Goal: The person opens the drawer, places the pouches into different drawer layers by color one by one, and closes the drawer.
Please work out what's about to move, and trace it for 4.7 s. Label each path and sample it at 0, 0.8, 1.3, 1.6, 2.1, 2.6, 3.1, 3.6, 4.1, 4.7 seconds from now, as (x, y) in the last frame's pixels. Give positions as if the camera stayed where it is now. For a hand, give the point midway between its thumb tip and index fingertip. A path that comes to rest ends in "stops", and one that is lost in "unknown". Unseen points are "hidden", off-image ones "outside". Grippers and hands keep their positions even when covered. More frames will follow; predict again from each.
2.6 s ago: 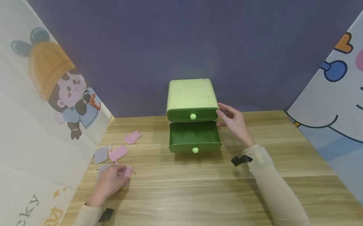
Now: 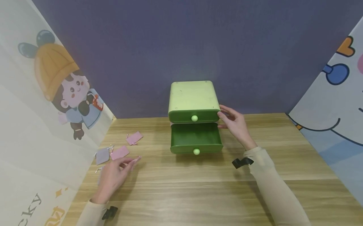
pink drawstring pouch: (133, 163) (136, 160) (140, 156) (144, 154) (150, 149) (157, 146) (162, 142) (170, 139) (176, 136) (181, 133)
left hand: (134, 162) (137, 160) (142, 158) (145, 155) (151, 150) (157, 146) (162, 143) (169, 141) (175, 137) (181, 133)

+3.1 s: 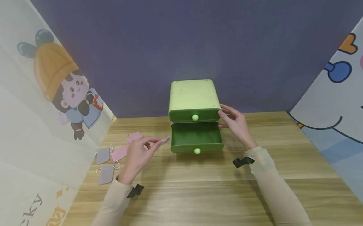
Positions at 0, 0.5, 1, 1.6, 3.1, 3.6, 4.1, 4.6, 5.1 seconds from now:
pink drawstring pouch: (163, 142) (171, 139) (176, 135) (182, 133) (191, 131) (192, 138) stops
left hand: (163, 142) (169, 140) (175, 137) (181, 133) (191, 131) (189, 129) (186, 130) (175, 131) (166, 131)

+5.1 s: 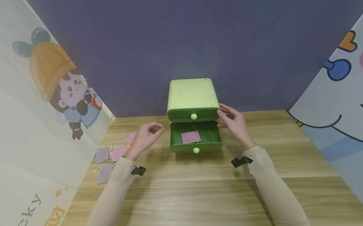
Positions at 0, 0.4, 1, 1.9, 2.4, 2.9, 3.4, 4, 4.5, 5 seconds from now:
pink drawstring pouch: (132, 137) (132, 137) (132, 137) (132, 137) (135, 136) (135, 137) (135, 138) (136, 139) (137, 135) (142, 132)
left hand: (165, 130) (157, 130) (140, 131) (134, 135) (133, 137) (134, 139) (134, 141) (135, 140) (136, 135) (140, 133)

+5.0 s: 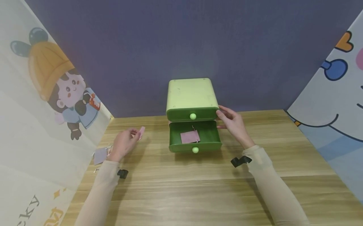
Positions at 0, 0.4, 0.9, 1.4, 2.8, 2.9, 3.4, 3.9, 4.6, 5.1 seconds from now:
pink drawstring pouch: (141, 132) (145, 131) (152, 130) (159, 130) (180, 127) (182, 128) (186, 129) (188, 131) (189, 132) (189, 137)
left hand: (140, 133) (144, 131) (152, 130) (159, 129) (180, 128) (181, 128) (186, 129) stops

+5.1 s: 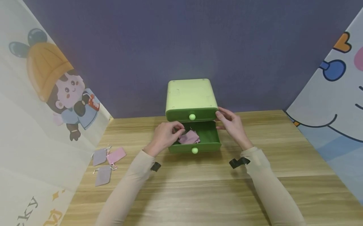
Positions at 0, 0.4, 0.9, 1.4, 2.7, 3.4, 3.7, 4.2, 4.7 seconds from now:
left hand: (186, 131) (181, 130) (170, 133) (153, 138) (126, 147) (119, 158) stops

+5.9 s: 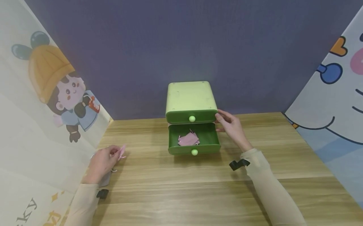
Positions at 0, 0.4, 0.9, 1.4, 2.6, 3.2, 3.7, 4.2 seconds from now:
pink drawstring pouch: (121, 152) (123, 150) (125, 148) (128, 148) (145, 141) (159, 136) (167, 135) (176, 135)
left hand: (120, 152) (122, 148) (124, 147) (129, 146) (147, 139) (160, 136) (168, 134) (178, 133)

